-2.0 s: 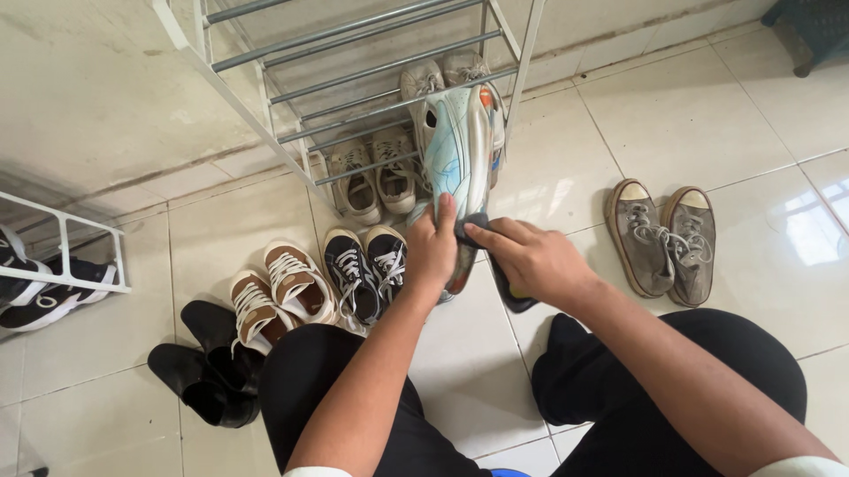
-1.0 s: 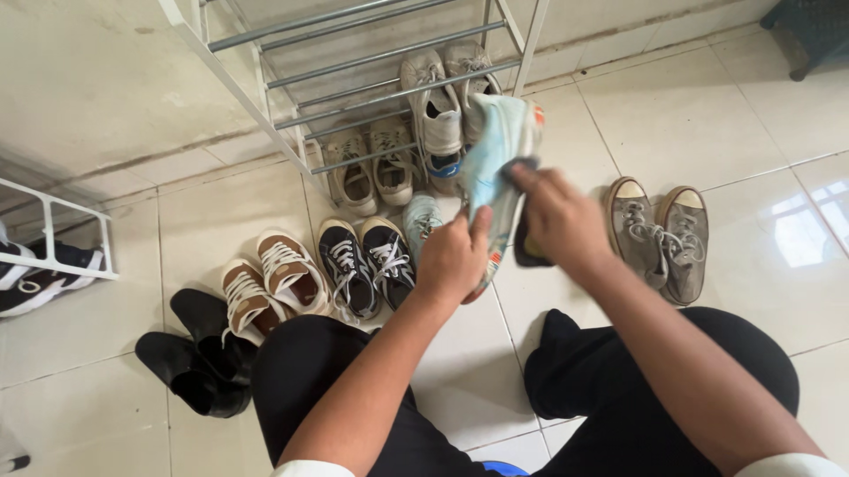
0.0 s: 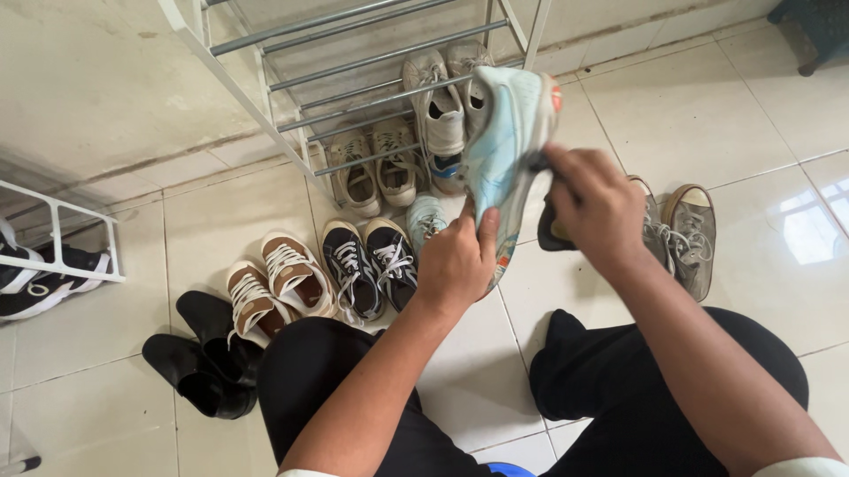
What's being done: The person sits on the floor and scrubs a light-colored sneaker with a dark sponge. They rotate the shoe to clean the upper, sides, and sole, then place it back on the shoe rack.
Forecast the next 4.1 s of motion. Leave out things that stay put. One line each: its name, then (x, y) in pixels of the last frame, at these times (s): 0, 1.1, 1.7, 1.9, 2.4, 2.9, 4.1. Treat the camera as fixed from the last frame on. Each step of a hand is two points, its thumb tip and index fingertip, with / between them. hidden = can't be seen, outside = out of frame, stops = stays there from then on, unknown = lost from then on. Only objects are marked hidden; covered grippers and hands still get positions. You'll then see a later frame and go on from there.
light blue sneaker with patterned sole: (507, 170) (518, 170) (481, 163) (515, 170) (496, 173) (510, 183) (488, 195)
dark gray and yellow sponge cloth: (552, 207) (575, 177) (513, 253) (572, 181) (522, 236) (555, 194) (542, 203)
left hand: (494, 213)/(477, 198) (498, 224)/(475, 194) (467, 206)/(447, 187) (491, 220)/(473, 197) (477, 211)/(468, 200) (488, 218)/(473, 209) (473, 218)/(465, 243)
right hand: (558, 178)/(549, 147) (590, 148)/(597, 101) (515, 233)/(496, 197) (584, 169)/(592, 128) (522, 227)/(508, 186) (564, 176)/(565, 137) (542, 216)/(508, 181)

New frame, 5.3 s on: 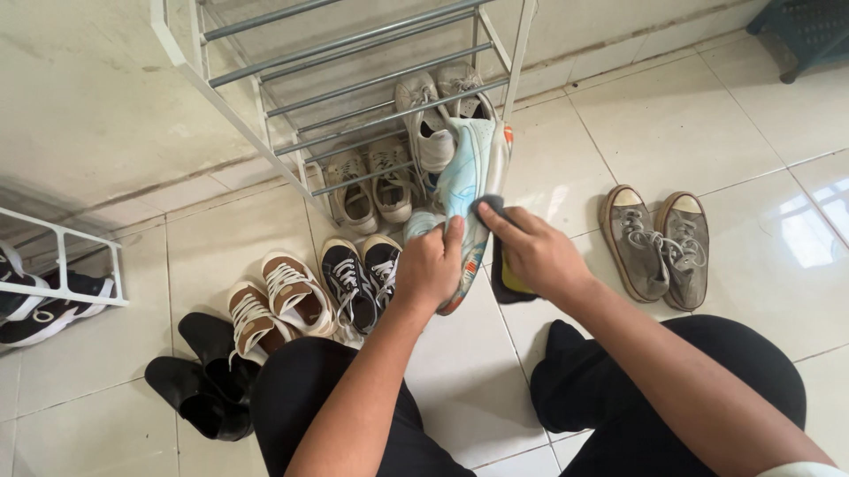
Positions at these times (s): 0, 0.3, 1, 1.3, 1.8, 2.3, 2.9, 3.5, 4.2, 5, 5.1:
light blue sneaker with patterned sole: (470, 201) (479, 200) (513, 231) (516, 226) (489, 264) (490, 274) (463, 259) (462, 257) (460, 251) (457, 257) (455, 259)
dark gray and yellow sponge cloth: (504, 258) (529, 233) (572, 241) (566, 241) (539, 257) (548, 189) (475, 220) (477, 223) (474, 228) (470, 227) (469, 237)
left hand: (459, 217)/(457, 242) (462, 220)/(457, 242) (472, 233)/(487, 237) (502, 245)/(471, 198) (497, 221)/(463, 174) (484, 206)/(461, 180) (437, 177)/(423, 152) (436, 181)/(424, 160) (427, 182)/(417, 160) stops
right hand: (509, 240)/(477, 209) (540, 206)/(517, 180) (569, 171)/(575, 149) (560, 163)/(573, 154) (511, 199)/(525, 179) (578, 154)/(587, 134) (477, 250)/(464, 218) (486, 250)/(471, 225) (490, 252)/(471, 228) (486, 253)/(465, 228) (484, 265)/(461, 241)

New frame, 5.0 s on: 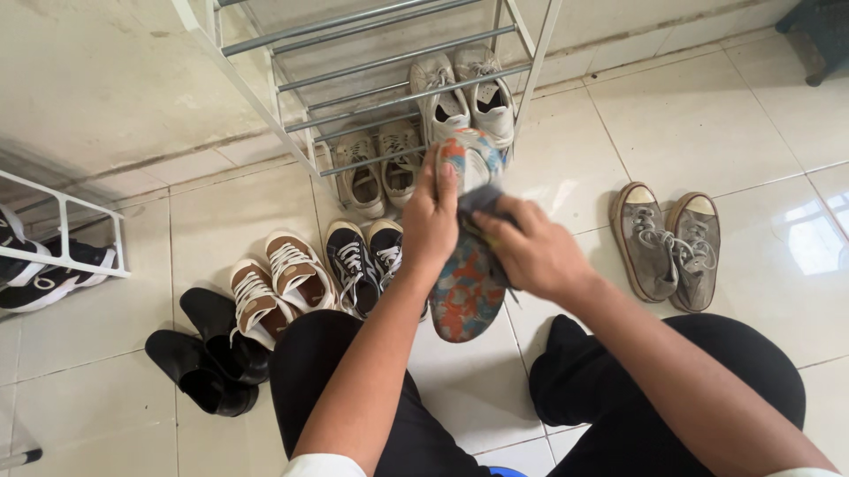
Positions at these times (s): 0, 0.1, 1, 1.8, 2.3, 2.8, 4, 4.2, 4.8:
light blue sneaker with patterned sole: (467, 244) (465, 246) (487, 269) (486, 267) (472, 273) (498, 199) (485, 226) (498, 240) (466, 224)
dark gray and yellow sponge cloth: (483, 215) (481, 225) (499, 198) (500, 201) (493, 217) (527, 201) (512, 197) (533, 187) (510, 237)
left hand: (448, 163)/(435, 138) (443, 165)/(433, 141) (474, 184)/(478, 159) (479, 184)/(482, 162) (473, 185)/(466, 147) (498, 195)/(492, 156) (466, 178)/(461, 149) (488, 189)/(484, 158) (417, 162)/(418, 139)
right hand: (497, 242)/(478, 215) (494, 254)/(473, 228) (508, 205)/(494, 173) (505, 199)/(494, 170) (495, 216)/(485, 186) (538, 173)/(531, 148) (517, 189)/(522, 145) (541, 165)/(551, 118) (512, 211)/(517, 174)

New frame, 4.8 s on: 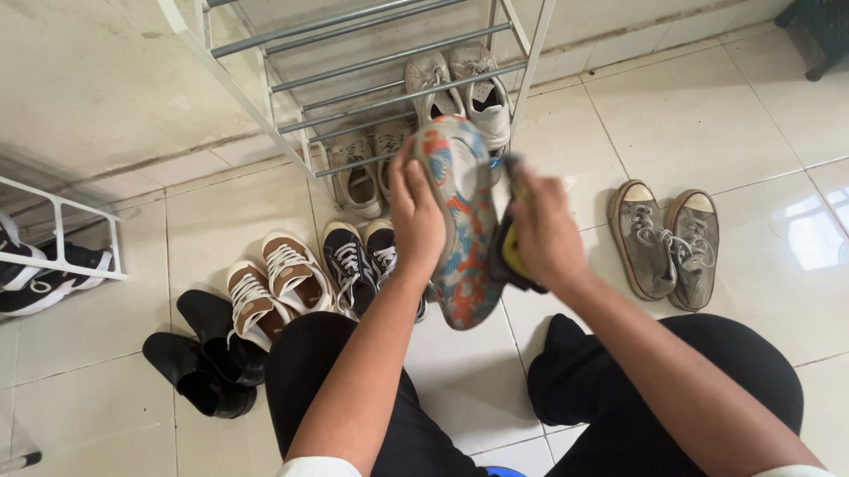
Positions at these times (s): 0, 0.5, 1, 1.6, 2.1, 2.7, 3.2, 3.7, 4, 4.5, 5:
light blue sneaker with patterned sole: (464, 223) (499, 243) (514, 219) (483, 196) (505, 219) (500, 214) (492, 223) (509, 208) (493, 178) (502, 212) (472, 189)
dark gray and yellow sponge cloth: (509, 236) (542, 220) (550, 212) (508, 183) (555, 153) (528, 167) (512, 191) (558, 153) (496, 194) (551, 148) (496, 192)
left hand: (415, 161)/(416, 137) (477, 180)/(477, 170) (505, 208)/(473, 210) (453, 183)/(451, 199) (479, 198)/(472, 212) (476, 193)/(471, 207) (474, 193)/(463, 213) (479, 195)/(471, 212) (458, 185)/(455, 198) (477, 195)/(467, 215) (438, 176)/(442, 191)
right hand: (512, 209)/(516, 172) (515, 186)/(526, 166) (543, 167)/(552, 150) (504, 205)/(502, 168) (548, 166)/(537, 133) (523, 193)/(508, 164) (512, 214)/(494, 184) (555, 156)/(549, 126) (497, 225)/(477, 194) (545, 158)/(536, 131) (499, 221)/(478, 194)

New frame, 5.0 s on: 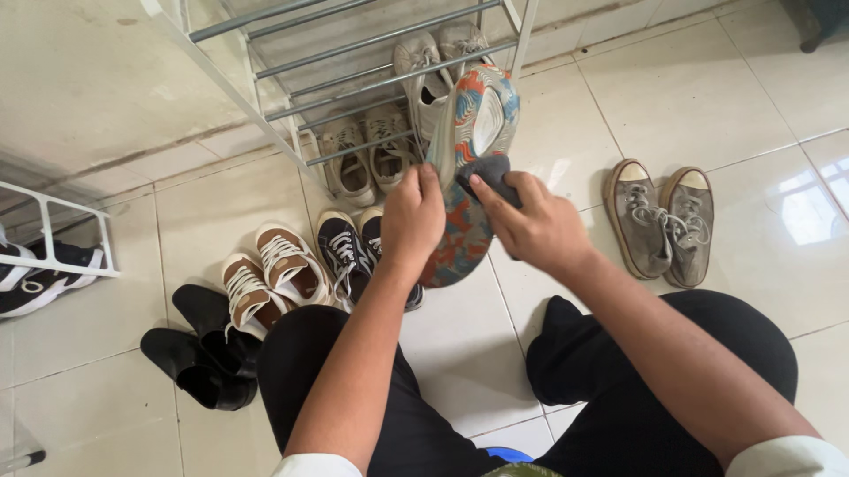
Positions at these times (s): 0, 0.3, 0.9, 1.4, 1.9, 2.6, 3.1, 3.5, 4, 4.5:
light blue sneaker with patterned sole: (464, 179) (487, 194) (472, 183) (486, 180) (500, 199) (470, 190) (481, 198) (473, 198) (470, 194) (485, 211)
dark gray and yellow sponge cloth: (488, 180) (542, 135) (491, 183) (486, 191) (552, 144) (486, 193) (526, 167) (504, 172) (493, 193) (538, 157)
left hand: (429, 166)/(434, 182) (455, 175)/(453, 194) (438, 173)/(443, 192) (454, 185)/(449, 199) (471, 191)/(462, 207) (439, 178)/(439, 199) (445, 180)/(443, 202) (439, 184)/(446, 207) (439, 177)/(439, 199) (451, 189)/(451, 206)
right hand: (493, 210)/(471, 183) (532, 153)/(523, 123) (502, 205)/(472, 187) (492, 220)/(469, 190) (544, 148)/(535, 115) (495, 222)/(463, 199) (525, 187)/(509, 148) (512, 195)/(478, 173) (499, 220)/(473, 192) (535, 171)/(530, 133)

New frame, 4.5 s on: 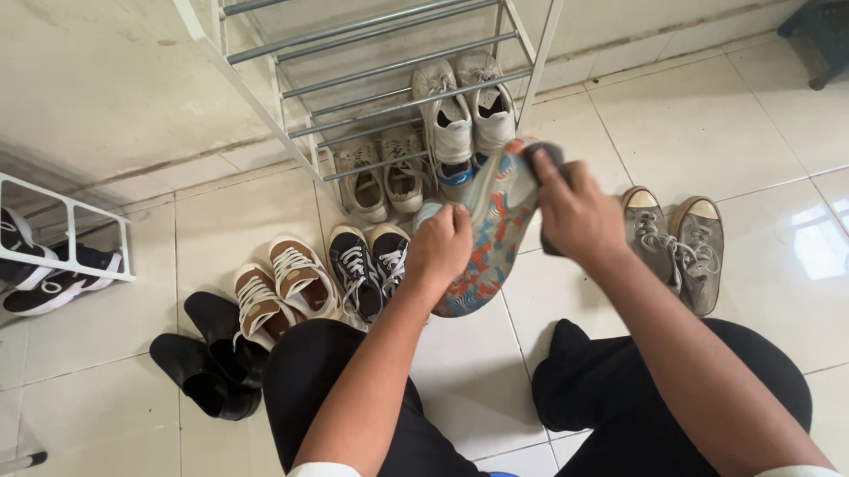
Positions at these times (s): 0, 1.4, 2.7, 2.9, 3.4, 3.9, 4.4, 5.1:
light blue sneaker with patterned sole: (494, 228) (509, 231) (491, 202) (494, 226) (485, 208) (503, 223) (487, 210) (488, 218)
dark gray and yellow sponge cloth: (547, 179) (556, 179) (499, 215) (524, 192) (504, 218) (567, 186) (503, 218) (502, 231)
left hand: (462, 205)/(461, 222) (482, 219)/(474, 235) (462, 201)/(459, 218) (471, 206)/(464, 222) (458, 195)/(455, 212) (470, 201)/(467, 221) (455, 194)/(456, 211) (456, 202)/(458, 217)
right hand: (544, 191)/(540, 155) (554, 186)/(541, 152) (503, 247)/(480, 210) (521, 216)/(497, 179) (505, 243)/(488, 201) (564, 176)/(555, 139) (512, 244)/(483, 219) (510, 255)/(473, 240)

